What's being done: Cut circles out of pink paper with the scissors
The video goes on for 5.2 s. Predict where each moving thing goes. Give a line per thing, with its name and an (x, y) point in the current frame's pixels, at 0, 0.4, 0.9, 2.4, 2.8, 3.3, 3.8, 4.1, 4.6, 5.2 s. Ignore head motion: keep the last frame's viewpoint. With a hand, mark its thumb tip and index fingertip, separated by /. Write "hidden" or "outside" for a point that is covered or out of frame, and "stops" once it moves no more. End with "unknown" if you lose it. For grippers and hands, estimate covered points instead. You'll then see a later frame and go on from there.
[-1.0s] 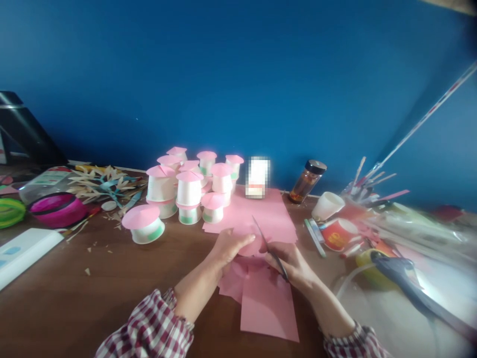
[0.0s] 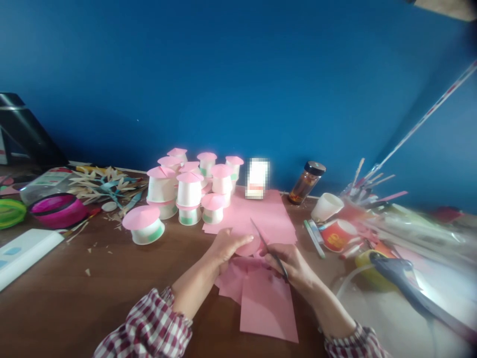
black-handled scissors: (268, 250) (279, 241) (285, 236) (272, 240) (269, 243) (269, 242) (269, 242) (267, 245) stops
pink paper circle: (246, 239) (251, 245) (258, 241) (243, 230) (244, 229) (244, 228) (243, 228) (242, 229) (246, 231) (246, 231)
left hand: (252, 234)/(239, 227) (264, 239)/(259, 238) (269, 238)/(262, 235) (251, 228)/(248, 231) (251, 227)/(248, 230) (251, 227)/(249, 231) (251, 226)/(247, 231) (250, 227)/(247, 230) (254, 229)/(250, 236) (257, 230)/(254, 237)
right hand: (264, 258)/(263, 261) (268, 247)/(268, 234) (273, 241)/(274, 229) (264, 246)/(263, 239) (262, 248)/(260, 241) (263, 247)/(260, 242) (266, 245)/(259, 245) (265, 250)/(256, 249) stops

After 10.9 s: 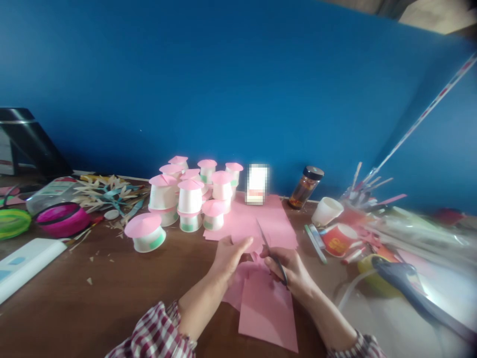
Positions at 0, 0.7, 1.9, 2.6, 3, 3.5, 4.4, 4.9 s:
black-handled scissors: (269, 253) (269, 252) (277, 242) (274, 243) (273, 242) (289, 236) stops
pink paper circle: (246, 238) (246, 237) (231, 253) (201, 244) (208, 243) stops
rectangular pink paper sheet: (267, 306) (267, 306) (267, 306) (267, 306) (267, 306) (267, 304) (264, 279) (257, 240)
left hand: (257, 236)/(253, 242) (255, 236)/(252, 241) (226, 254)/(224, 260) (199, 244)/(188, 234) (204, 238)/(195, 240) (255, 301)/(236, 285) (248, 276)/(246, 274) (258, 242)/(252, 237)
right hand: (263, 259)/(261, 261) (263, 259)/(261, 262) (271, 244)/(273, 241) (269, 247)/(271, 240) (269, 248)/(270, 241) (281, 237)/(279, 232) (286, 235)/(283, 230) (281, 239)/(283, 228)

